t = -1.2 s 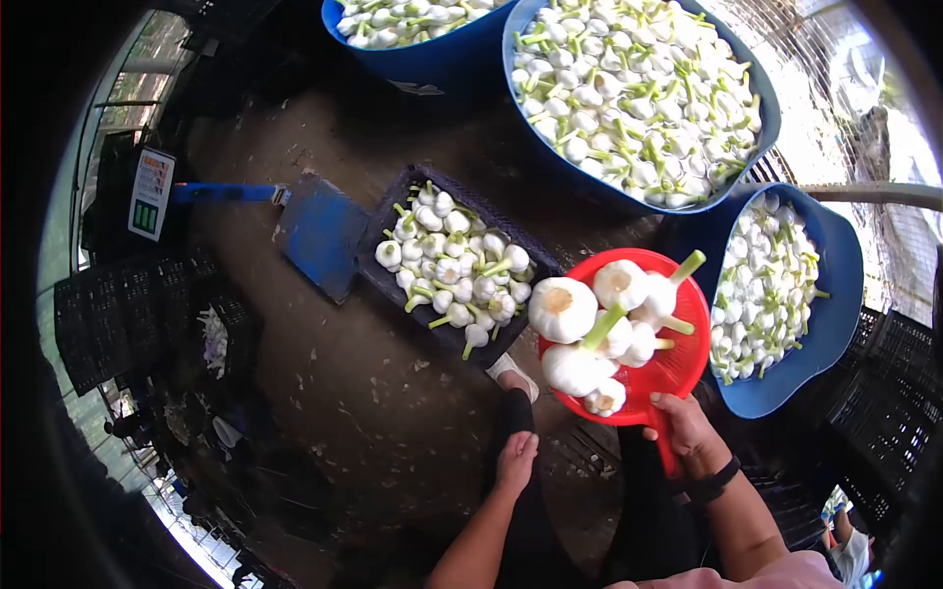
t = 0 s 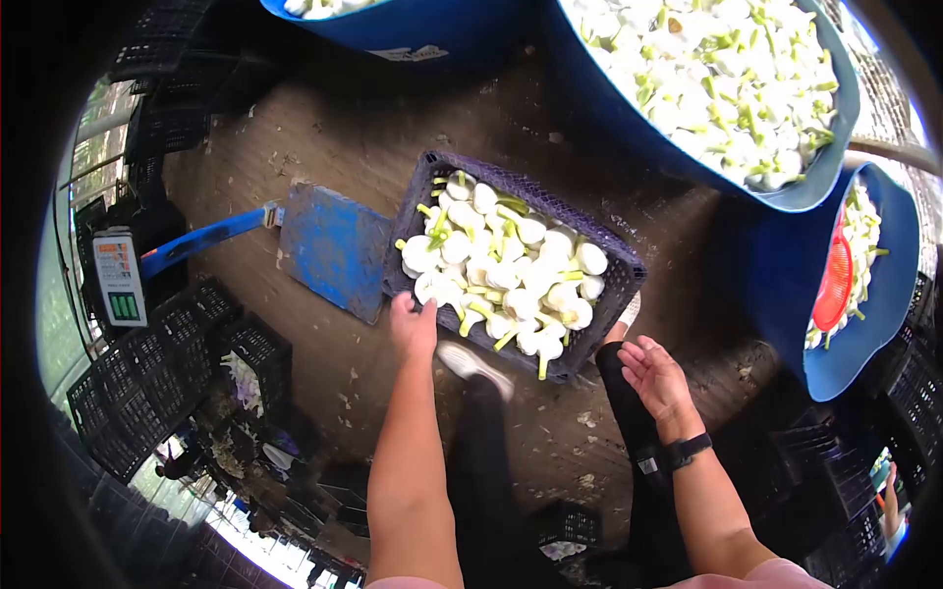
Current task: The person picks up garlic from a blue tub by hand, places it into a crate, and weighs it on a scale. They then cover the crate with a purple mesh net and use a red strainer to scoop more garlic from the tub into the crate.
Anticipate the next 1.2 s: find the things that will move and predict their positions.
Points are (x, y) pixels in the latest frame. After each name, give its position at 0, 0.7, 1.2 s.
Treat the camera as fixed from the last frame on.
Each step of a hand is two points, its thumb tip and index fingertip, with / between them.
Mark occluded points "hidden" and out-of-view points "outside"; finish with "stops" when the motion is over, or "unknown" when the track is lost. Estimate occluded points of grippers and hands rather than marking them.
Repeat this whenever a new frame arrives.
dark plastic crate of garlic: (510, 268) (505, 261) (489, 251)
left hand: (432, 303)/(412, 298) (399, 213)/(393, 214) (380, 247)/(375, 251)
right hand: (652, 344)/(643, 338) (604, 315)/(602, 312) (614, 288)/(611, 288)

